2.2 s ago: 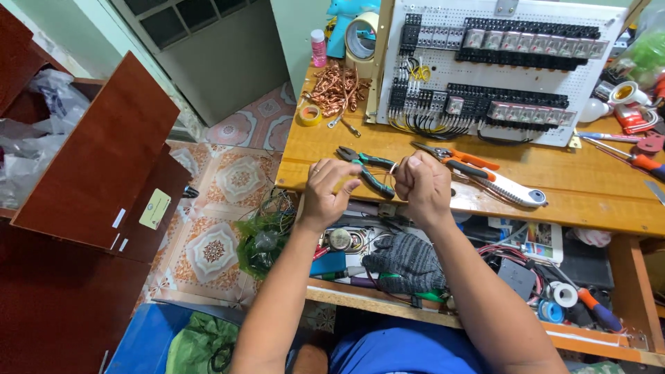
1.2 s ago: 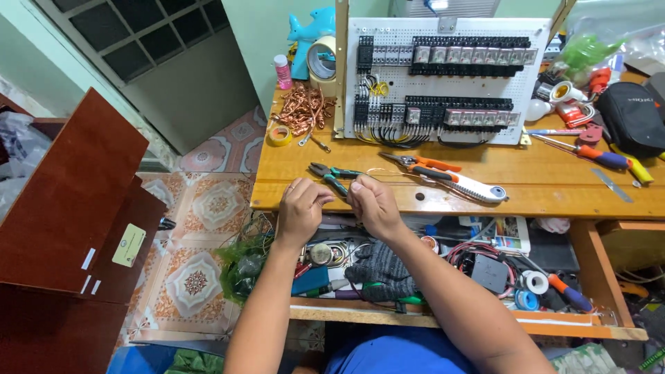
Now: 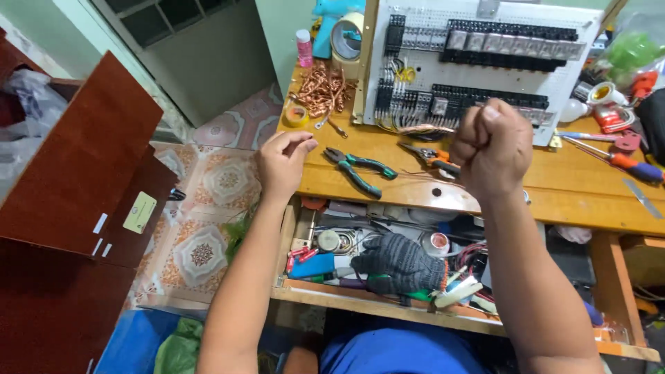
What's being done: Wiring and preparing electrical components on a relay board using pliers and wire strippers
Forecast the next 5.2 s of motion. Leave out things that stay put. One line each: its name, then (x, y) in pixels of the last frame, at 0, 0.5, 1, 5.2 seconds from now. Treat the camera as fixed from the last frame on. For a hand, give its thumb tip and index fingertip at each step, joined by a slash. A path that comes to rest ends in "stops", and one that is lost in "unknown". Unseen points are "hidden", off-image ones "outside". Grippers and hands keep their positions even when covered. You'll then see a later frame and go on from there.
long thin copper wire strands: (400, 131) (373, 159) (359, 147) hidden
left hand: (317, 140)/(311, 136) (317, 121)/(320, 121) (353, 135)/(355, 132) (507, 174)/(502, 157)
right hand: (489, 108)/(490, 136) (400, 141)/(398, 144) (364, 153)/(365, 144) unknown

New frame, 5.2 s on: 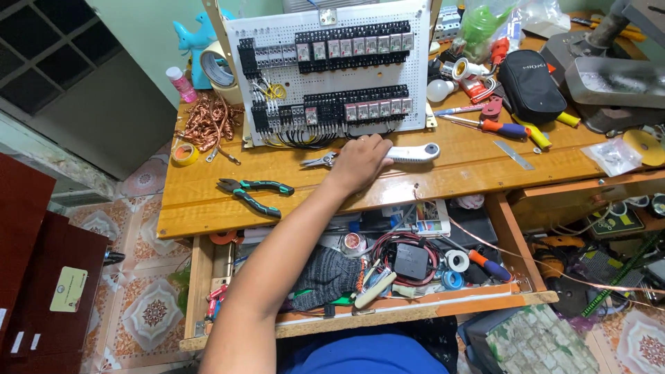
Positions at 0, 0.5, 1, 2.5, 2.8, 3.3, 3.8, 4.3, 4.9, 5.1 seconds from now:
long thin copper wire strands: hidden (536, 232) (465, 230) (360, 223) (325, 207) (322, 195) (321, 194) (323, 191) (317, 205) (314, 206)
left hand: (394, 161)/(388, 146) (432, 216)/(436, 203) (358, 190)/(355, 195) (326, 211)/(323, 198) (325, 210)/(321, 185) (272, 220)/(288, 176) (328, 205)/(325, 185) (315, 195)/(323, 193) (316, 199)/(317, 193) (313, 196)/(311, 192)

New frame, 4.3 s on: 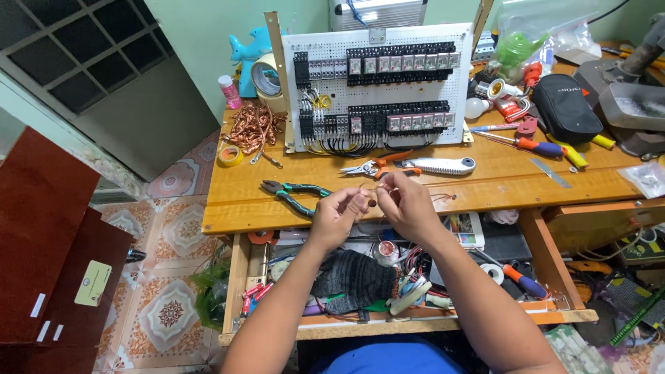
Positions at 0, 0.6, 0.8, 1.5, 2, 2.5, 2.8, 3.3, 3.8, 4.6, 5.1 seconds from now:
long thin copper wire strands: (372, 193) (364, 207) (361, 208) (395, 206) (395, 203) (398, 204) (400, 205) (403, 205) (399, 201) (370, 218) (366, 194)
left hand: (366, 196)/(373, 195) (364, 201)/(365, 195) (361, 198)/(358, 194) (344, 185)/(342, 180) (343, 188)/(339, 175) (337, 183)/(331, 176) (337, 184)/(333, 174) (342, 184)/(343, 170) (408, 183)/(401, 171) (317, 172)/(313, 167) (275, 166)/(270, 165)
right hand: (380, 191)/(383, 189) (371, 207)/(370, 206) (371, 207)/(369, 206) (413, 180)/(414, 175) (405, 188)/(399, 166) (417, 180)/(420, 170) (419, 176)/(425, 165) (426, 164)/(429, 160) (401, 180)/(403, 165) (470, 151)/(467, 138) (447, 210)/(452, 185)

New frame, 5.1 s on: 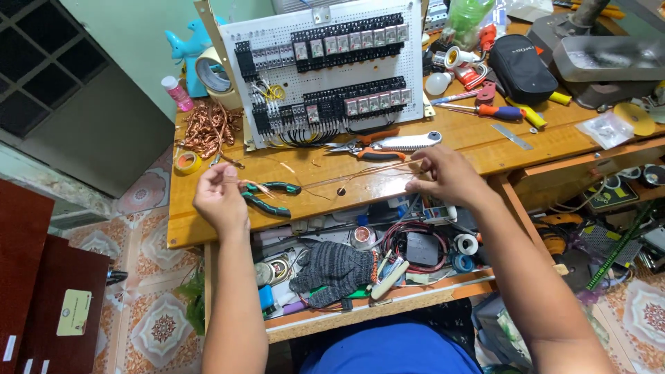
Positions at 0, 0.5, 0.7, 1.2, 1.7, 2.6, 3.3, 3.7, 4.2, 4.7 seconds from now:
long thin copper wire strands: (327, 182) (302, 182) (310, 185) (378, 179) (400, 175) (421, 169) (415, 162) (406, 160) stops
left hand: (229, 166)/(224, 165) (169, 180)/(163, 180) (182, 173)/(176, 174) (372, 181)/(372, 163) (417, 186)/(408, 166) (424, 162)/(419, 161) (419, 143)/(415, 140) (403, 149)/(398, 149) (395, 154)/(391, 154) (401, 149)/(397, 147)
right hand: (410, 186)/(412, 160) (405, 186)/(405, 173) (401, 179)/(402, 176) (397, 180)/(398, 179) (407, 179)/(407, 176) (426, 179)/(424, 156) (415, 187)/(417, 146) (415, 175)/(413, 157) (430, 174)/(436, 172) (425, 171)/(422, 163)

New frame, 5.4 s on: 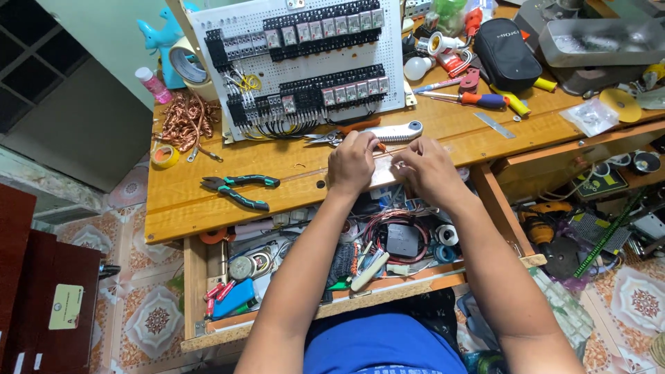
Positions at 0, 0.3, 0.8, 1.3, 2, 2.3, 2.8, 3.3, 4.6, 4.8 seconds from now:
long thin copper wire strands: (383, 154) (386, 152) (394, 151) (389, 153) (385, 151) (393, 149) (383, 151) (405, 148) (330, 170) (331, 168)
left hand: (379, 140)/(373, 140) (379, 139)/(373, 140) (380, 140)/(373, 141) (379, 140)/(373, 141) (377, 141)/(373, 141) (378, 142)/(373, 141) (378, 141)/(373, 141) (379, 141)/(375, 141) (306, 172)/(307, 173) (301, 171)/(301, 172)
right hand: (398, 172)/(398, 167) (395, 173)/(398, 169) (423, 159)/(424, 158) (410, 167)/(416, 164) (403, 165)/(406, 161) (420, 155)/(426, 149) (400, 163)/(403, 163) (445, 144)/(450, 142) (361, 165)/(362, 169) (364, 159)/(366, 164)

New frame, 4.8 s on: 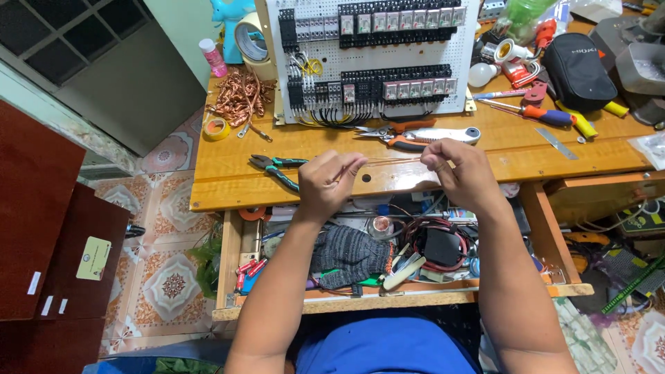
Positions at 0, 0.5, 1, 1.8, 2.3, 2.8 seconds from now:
long thin copper wire strands: (393, 160) (383, 155) (377, 166) (334, 167) hidden hidden
left hand: (365, 159)/(364, 160) (351, 154)/(348, 154) (377, 176)/(376, 156) (297, 133)/(299, 133) (301, 134)/(303, 133) (303, 132)/(305, 132)
right hand: (426, 156)/(426, 161) (421, 149)/(422, 157) (383, 168)/(386, 168) (363, 161)/(363, 149) (350, 163)/(353, 160) (349, 161)/(355, 159)

